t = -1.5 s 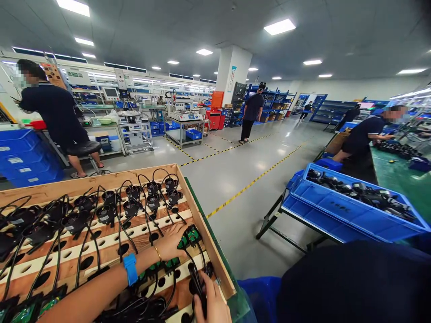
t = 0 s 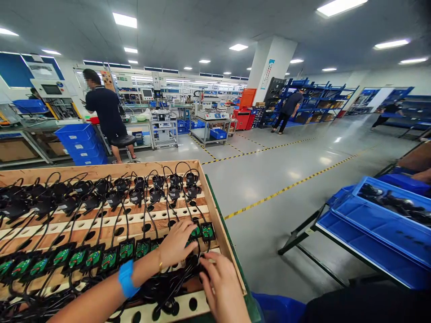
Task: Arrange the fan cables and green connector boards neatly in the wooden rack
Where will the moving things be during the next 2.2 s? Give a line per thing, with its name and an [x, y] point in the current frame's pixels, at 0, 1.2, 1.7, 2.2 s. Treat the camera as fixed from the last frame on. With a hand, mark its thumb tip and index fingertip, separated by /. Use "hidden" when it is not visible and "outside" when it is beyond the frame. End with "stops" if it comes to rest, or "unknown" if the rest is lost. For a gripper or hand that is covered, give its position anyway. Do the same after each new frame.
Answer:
bundle of black cables: [176, 280] [181, 253] stops
left hand: [196, 246]/[199, 228] [172, 240]/[178, 219] [138, 274]/[136, 256] [154, 260]/[147, 244]

